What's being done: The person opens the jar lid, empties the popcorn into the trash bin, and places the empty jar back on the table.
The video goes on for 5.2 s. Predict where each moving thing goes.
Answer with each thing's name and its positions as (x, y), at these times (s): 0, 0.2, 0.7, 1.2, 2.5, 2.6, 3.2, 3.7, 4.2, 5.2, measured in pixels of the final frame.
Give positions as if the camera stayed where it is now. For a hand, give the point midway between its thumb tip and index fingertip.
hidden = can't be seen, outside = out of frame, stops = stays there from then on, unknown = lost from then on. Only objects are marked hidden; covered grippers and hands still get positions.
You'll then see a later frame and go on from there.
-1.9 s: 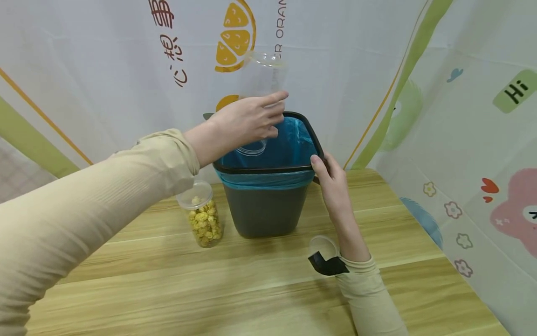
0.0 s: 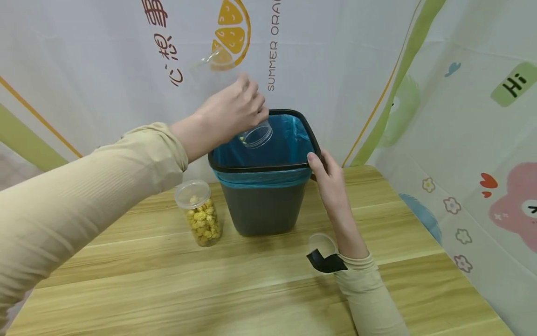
empty clear plastic jar: (233, 96) (238, 95) (236, 96) (228, 103) (159, 118) (155, 120) (154, 158) (159, 180) (166, 190) (163, 193)
left hand: (247, 109) (248, 107) (246, 110) (246, 110) (158, 118) (155, 122) (154, 157) (160, 176) (165, 188) (153, 193)
right hand: (305, 151) (306, 151) (305, 151) (306, 151) (305, 151) (305, 150) (305, 150) (305, 153) (305, 158) (323, 157)

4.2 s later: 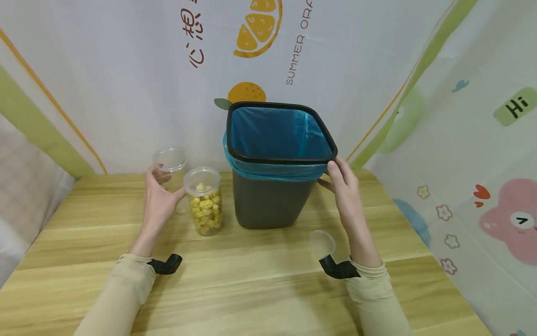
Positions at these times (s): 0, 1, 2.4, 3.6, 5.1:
clear plastic popcorn jar: (205, 203) (205, 203) (205, 202) (210, 195) (247, 210)
clear round jar lid: (202, 180) (202, 180) (202, 179) (219, 178) (291, 206)
left hand: (170, 175) (159, 179) (203, 200) (210, 196) (255, 211)
right hand: (324, 156) (345, 156) (330, 167) (321, 170) (290, 188)

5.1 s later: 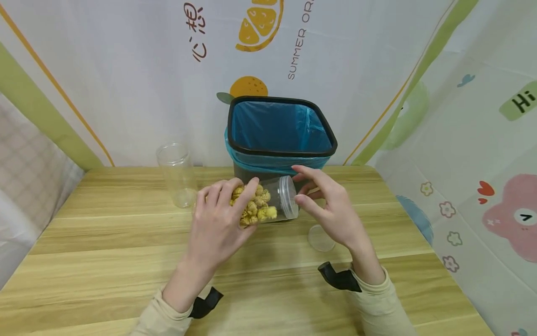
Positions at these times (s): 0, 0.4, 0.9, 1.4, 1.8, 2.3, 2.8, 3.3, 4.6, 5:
clear plastic popcorn jar: (247, 203) (245, 202) (246, 203) (244, 203) (240, 203) stops
right hand: (289, 181) (280, 192) (281, 194) (279, 196) (283, 186) (279, 198) (280, 187) (278, 201) (279, 202) (289, 182)

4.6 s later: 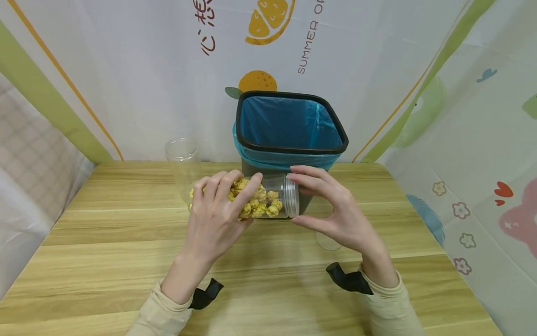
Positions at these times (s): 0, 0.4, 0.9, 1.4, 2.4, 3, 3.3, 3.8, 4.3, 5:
clear round jar lid: (291, 197) (294, 197) (295, 197) (291, 194) (293, 194) (290, 192) (296, 192) (301, 193) (299, 201) (293, 224)
right hand: (288, 201) (299, 181) (290, 189) (290, 199) (289, 192) (289, 196) (294, 195) (299, 196) (297, 202) (289, 223)

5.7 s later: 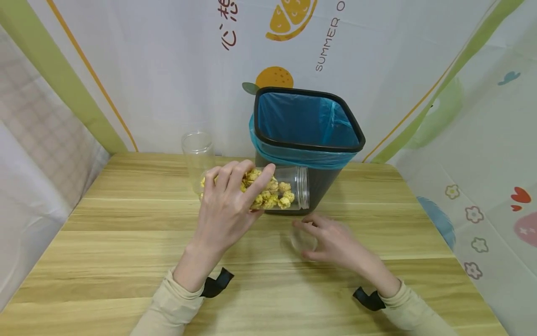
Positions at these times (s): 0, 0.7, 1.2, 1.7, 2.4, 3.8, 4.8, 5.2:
clear plastic popcorn jar: (255, 188) (255, 188) (256, 188) (255, 188) (257, 188) (255, 187) (245, 173) (244, 158)
left hand: (266, 190) (266, 190) (267, 189) (267, 190) (267, 190) (266, 188) (246, 171) (244, 156)
right hand: (293, 240) (295, 246) (294, 244) (300, 231) (331, 198) (365, 141) (351, 140) (350, 140)

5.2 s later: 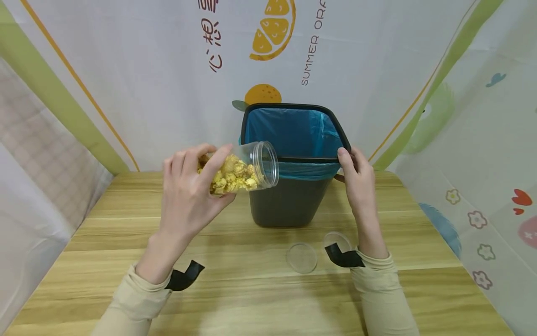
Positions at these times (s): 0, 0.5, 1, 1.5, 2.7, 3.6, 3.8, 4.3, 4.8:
clear plastic popcorn jar: (227, 171) (225, 144) (228, 116) (234, 107) (251, 101) (260, 102) (261, 102) stops
left hand: (227, 169) (226, 142) (231, 116) (240, 105) (259, 104) (272, 102) stops

